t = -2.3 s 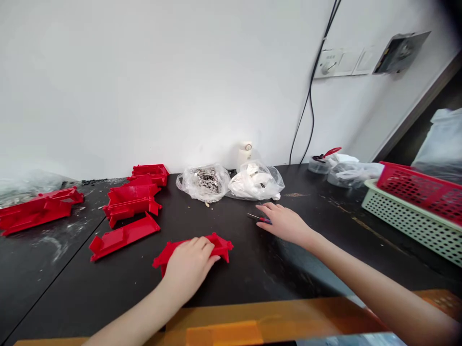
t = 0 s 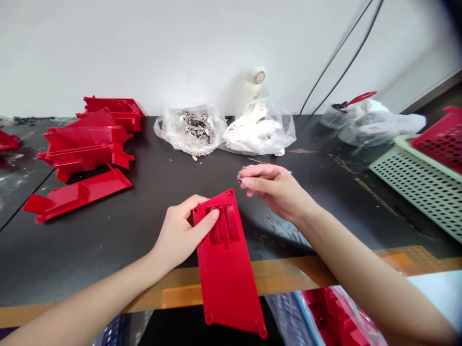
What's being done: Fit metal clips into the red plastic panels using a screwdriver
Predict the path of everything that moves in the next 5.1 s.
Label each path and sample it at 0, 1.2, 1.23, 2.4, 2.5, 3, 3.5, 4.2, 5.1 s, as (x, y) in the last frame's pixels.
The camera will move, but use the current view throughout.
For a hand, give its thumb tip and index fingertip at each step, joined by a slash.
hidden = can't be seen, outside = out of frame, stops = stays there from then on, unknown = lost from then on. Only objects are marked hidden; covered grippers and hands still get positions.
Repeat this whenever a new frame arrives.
red plastic panel with battery compartment: (227, 264) (224, 258) (223, 257) (222, 253) (221, 254) (225, 257) (225, 258) (227, 256) (230, 270)
small metal spring clip: (240, 179) (223, 211) (223, 213) (218, 202) (218, 202) (218, 204) (216, 204) (217, 205) (231, 210)
left hand: (218, 211)/(216, 212) (215, 214)/(222, 204) (215, 214)/(222, 204) (215, 201)/(218, 206) (213, 200)/(217, 206) (219, 205)/(219, 207) (217, 207)/(218, 207) (217, 210)/(216, 211) (227, 224)/(226, 225)
right hand: (241, 181)/(242, 174) (229, 208)/(230, 211) (229, 208)/(230, 211) (224, 198)/(225, 201) (224, 198)/(223, 202) (231, 199)/(227, 203) (226, 202)/(223, 203) (228, 197)/(226, 201) (246, 205)/(238, 208)

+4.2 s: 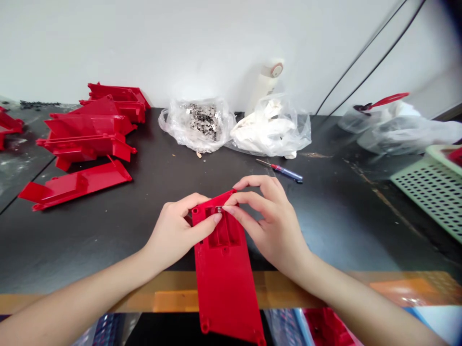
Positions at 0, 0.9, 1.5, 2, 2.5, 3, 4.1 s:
red plastic panel with battery compartment: (225, 266) (227, 280) (224, 277) (224, 279) (224, 277) (223, 276) (205, 226)
small metal spring clip: (219, 210) (233, 216) (230, 226) (227, 227) (227, 227) (226, 227) (197, 188)
left hand: (218, 215)/(217, 215) (227, 229)/(226, 230) (229, 226)/(226, 228) (228, 232)/(223, 227) (227, 234)/(225, 225) (229, 231)/(224, 227) (200, 184)/(192, 194)
right hand: (231, 201)/(228, 206) (250, 212)/(241, 214) (243, 220)/(241, 224) (246, 225)/(235, 224) (244, 220)/(240, 225) (234, 223)/(236, 232) (271, 128)/(277, 124)

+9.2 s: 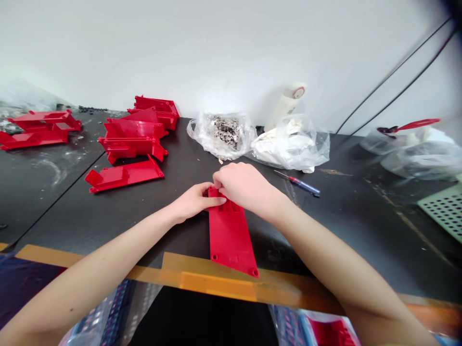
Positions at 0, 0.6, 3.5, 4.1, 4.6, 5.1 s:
red plastic panel with battery compartment: (230, 230) (224, 219) (235, 238) (238, 240) (239, 241) (246, 245)
screwdriver with blue-purple handle: (300, 184) (298, 179) hidden hidden (248, 200) (252, 182)
small metal spring clip: hidden (221, 188) (217, 211) stops
left hand: (229, 200)/(223, 196) (218, 187)/(216, 193) (216, 228)/(201, 232) stops
right hand: (227, 187)/(221, 188) (296, 182)/(299, 180) unknown

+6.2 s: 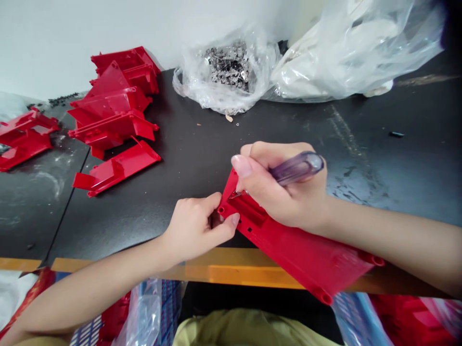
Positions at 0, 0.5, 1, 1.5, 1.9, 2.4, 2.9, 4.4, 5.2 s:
screwdriver with blue-purple handle: (279, 174) (273, 173) (271, 189) (275, 184) (273, 192) (270, 200) (268, 194) (267, 193) (273, 188)
right hand: (229, 164)/(265, 195) (220, 171)/(262, 196) (214, 184)/(253, 206) (222, 175)/(254, 204) (221, 181)/(253, 210) (215, 189)/(248, 211) (216, 186)/(248, 209) (213, 181)/(255, 209) (221, 175)/(263, 206)

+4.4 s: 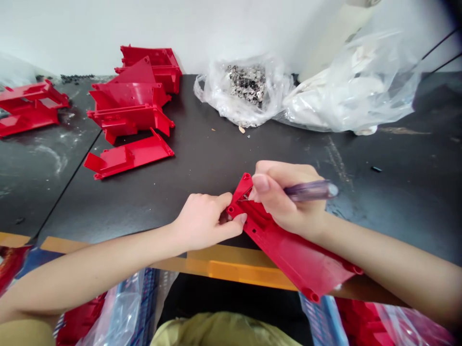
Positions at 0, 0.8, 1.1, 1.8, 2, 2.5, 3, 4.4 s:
screwdriver with blue-purple handle: (292, 193) (294, 191) (298, 192) (294, 199) (293, 194) (290, 189) (284, 201) (295, 192)

